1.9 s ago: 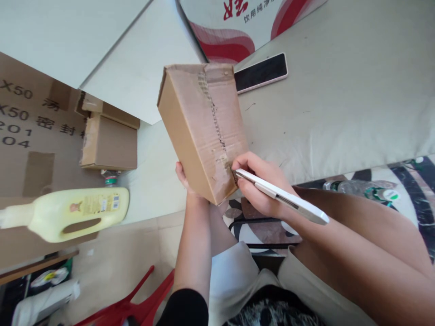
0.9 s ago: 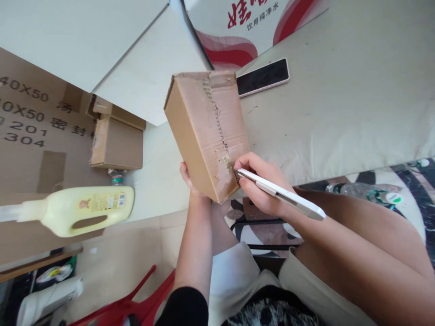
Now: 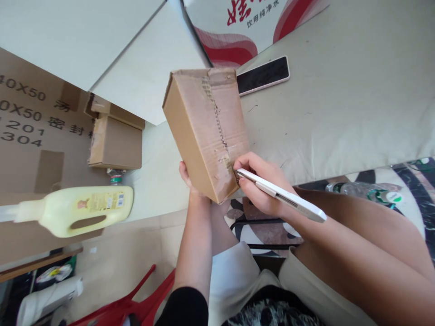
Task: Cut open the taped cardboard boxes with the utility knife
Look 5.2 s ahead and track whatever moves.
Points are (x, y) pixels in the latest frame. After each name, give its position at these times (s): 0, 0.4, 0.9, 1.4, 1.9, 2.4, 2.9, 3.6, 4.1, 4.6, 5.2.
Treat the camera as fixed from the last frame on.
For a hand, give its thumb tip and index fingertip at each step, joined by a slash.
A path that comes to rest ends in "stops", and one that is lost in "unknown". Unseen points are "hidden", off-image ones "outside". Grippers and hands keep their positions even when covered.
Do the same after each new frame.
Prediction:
small taped cardboard box: (207, 130) (207, 129) (210, 123) (210, 126) (209, 130) (208, 130) (208, 128) (208, 126) (208, 121) (208, 125) (208, 129)
white utility knife: (281, 193) (281, 196) (284, 197) (281, 195) (280, 194) (280, 195) (280, 196) (280, 199) (280, 202) (281, 201) (279, 196)

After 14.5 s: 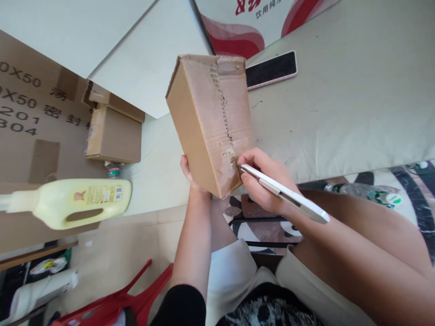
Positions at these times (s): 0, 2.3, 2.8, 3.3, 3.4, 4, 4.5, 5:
white utility knife: (284, 192) (287, 194) (286, 194) (286, 194) (286, 194) (284, 188) (284, 187) (279, 185)
right hand: (245, 177)/(239, 168) (245, 177)/(240, 169) (245, 176)/(240, 169) (244, 177)/(239, 169) (245, 177)/(240, 169) (243, 173)/(239, 165) (243, 171)/(240, 164) (239, 169)/(235, 162)

